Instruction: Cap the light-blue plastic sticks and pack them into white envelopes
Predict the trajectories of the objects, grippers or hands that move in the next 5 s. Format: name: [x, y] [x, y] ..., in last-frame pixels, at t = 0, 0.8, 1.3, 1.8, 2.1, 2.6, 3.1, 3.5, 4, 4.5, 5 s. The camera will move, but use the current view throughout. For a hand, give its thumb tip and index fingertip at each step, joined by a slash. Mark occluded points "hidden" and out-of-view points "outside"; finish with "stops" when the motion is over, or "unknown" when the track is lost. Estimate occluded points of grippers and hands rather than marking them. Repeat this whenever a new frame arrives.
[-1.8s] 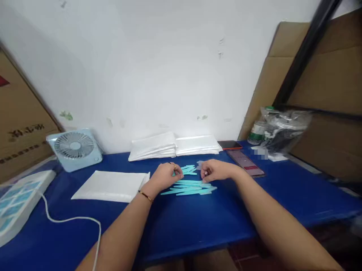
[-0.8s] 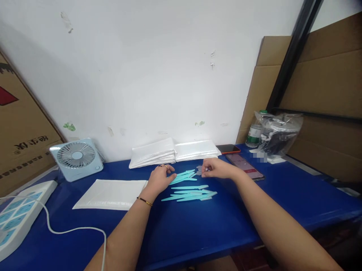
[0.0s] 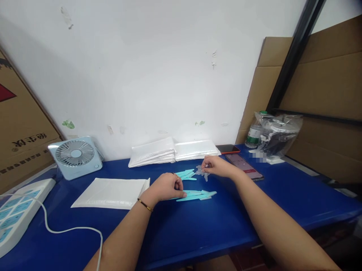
light-blue plastic stick: [193, 193] [196, 192] [189, 176] hidden hidden hidden hidden hidden hidden hidden hidden
light-blue plastic stick: hidden [193, 196] [193, 196] [193, 196] [189, 176] [189, 176] hidden hidden hidden hidden hidden
light-blue plastic stick: [193, 198] [193, 198] [193, 198] [193, 198] [193, 198] [193, 198] [198, 204] [188, 176] [187, 172] [181, 163] [183, 165]
left hand: [186, 195]/[181, 192] [187, 191]/[186, 189] [180, 176]/[179, 179] [188, 195]/[186, 194] [181, 178]/[179, 179] [181, 177]/[179, 178] [195, 206]/[194, 197] [183, 179]/[181, 180] [180, 176]/[180, 177] [173, 162]/[174, 165] [178, 165]/[177, 165]
right hand: [203, 170]/[203, 171] [203, 172]/[203, 171] [200, 177]/[201, 179] [202, 177]/[204, 177] [200, 178]/[203, 180] [197, 174]/[197, 176] [205, 168]/[205, 170] [203, 177]/[196, 168] [203, 165]/[201, 164] [199, 158]/[200, 159] [194, 163]/[195, 163]

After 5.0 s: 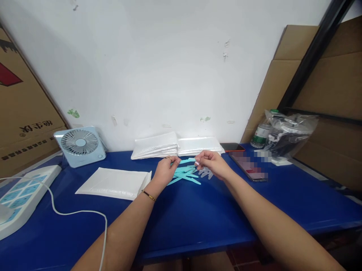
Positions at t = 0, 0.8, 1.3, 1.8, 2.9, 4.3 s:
light-blue plastic stick: hidden [186, 182] [186, 168] [186, 166] hidden hidden
left hand: [180, 160]/[180, 160] [191, 188]/[192, 182] [184, 170]/[182, 171] [182, 167]/[182, 169] [183, 169]/[183, 168] [186, 168]/[184, 171]
right hand: [197, 159]/[199, 159] [202, 164]/[200, 164] [209, 167]/[210, 168] [199, 164]/[198, 160] [197, 164]/[201, 166] [195, 165]/[197, 164]

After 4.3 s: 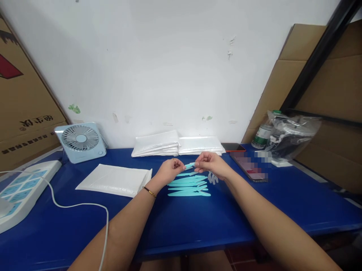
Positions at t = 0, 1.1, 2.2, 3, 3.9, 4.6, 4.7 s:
left hand: [187, 167]/[184, 170] [185, 177]/[183, 179] [181, 168]/[180, 170] [184, 173]/[183, 175] [181, 168]/[180, 170] [189, 183]/[187, 184] [187, 180]/[186, 183]
right hand: [196, 164]/[198, 163] [211, 159]/[209, 157] [199, 160]/[199, 163] [205, 161]/[204, 161] [201, 166]/[200, 167] [211, 177]/[209, 176] [211, 174]/[209, 174]

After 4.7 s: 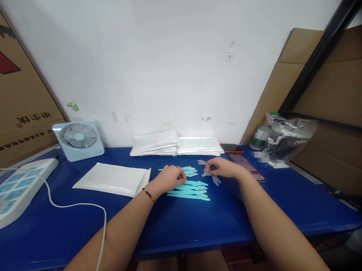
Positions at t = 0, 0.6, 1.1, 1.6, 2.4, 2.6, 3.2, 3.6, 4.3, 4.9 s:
light-blue plastic stick: [192, 183] [187, 165] [189, 166] [189, 167] hidden hidden hidden hidden hidden hidden
light-blue plastic stick: hidden hidden hidden hidden hidden hidden hidden [192, 184] [186, 165] [185, 166]
left hand: [185, 180]/[184, 183] [178, 167]/[178, 170] [179, 167]/[178, 170] [180, 168]/[179, 170] [180, 173]/[179, 176] [178, 171]/[177, 174] [183, 173]/[183, 169] [186, 183]/[183, 183] [181, 167]/[178, 169] [178, 164]/[173, 170]
right hand: [209, 174]/[208, 174] [210, 163]/[211, 162] [205, 166]/[206, 165] [202, 168]/[203, 167] [207, 169]/[207, 169] [205, 169]/[204, 169] [208, 164]/[205, 164] [212, 170]/[211, 172] [207, 166]/[209, 164] [206, 165]/[205, 167]

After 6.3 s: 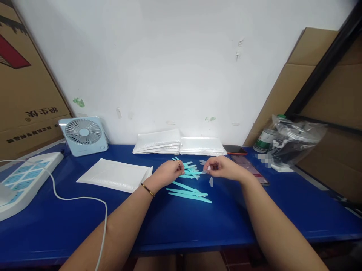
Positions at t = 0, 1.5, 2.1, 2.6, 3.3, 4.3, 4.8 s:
clear plastic cap: [211, 182] [211, 182] [211, 182] [219, 210] [206, 170] hidden hidden
left hand: [184, 172]/[183, 174] [189, 186]/[189, 180] [185, 173]/[182, 173] [185, 173]/[182, 174] [185, 172]/[183, 172] [187, 184]/[185, 182] [181, 187]/[184, 189]
right hand: [210, 173]/[205, 172] [224, 178]/[217, 174] [214, 171]/[212, 172] [225, 211]/[220, 207] [208, 172]/[205, 171] [213, 160]/[209, 160] [209, 166]/[208, 165]

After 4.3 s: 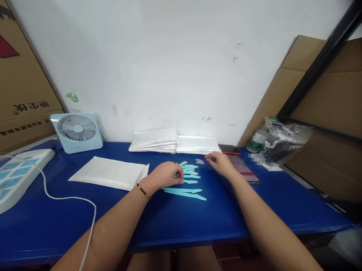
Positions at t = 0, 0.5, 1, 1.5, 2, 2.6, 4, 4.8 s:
light-blue plastic stick: [184, 190] [188, 187] [187, 185] [188, 183] [188, 183] [188, 182] [188, 178] hidden
light-blue plastic stick: [187, 194] [187, 194] [187, 194] [187, 194] [187, 194] [187, 194] [187, 194] [188, 181]
clear plastic cap: [200, 162] [201, 161] [203, 171] [200, 178] [199, 183] hidden hidden hidden
clear plastic cap: hidden [197, 157] [197, 157] [197, 157] [197, 157] [197, 157] [197, 157] [203, 177]
right hand: [208, 159]/[205, 159] [205, 164]/[204, 164] [204, 173]/[203, 172] [205, 181]/[202, 181] [202, 187]/[202, 183] [207, 183]/[206, 184] [198, 178]/[196, 178] [205, 179]/[203, 176]

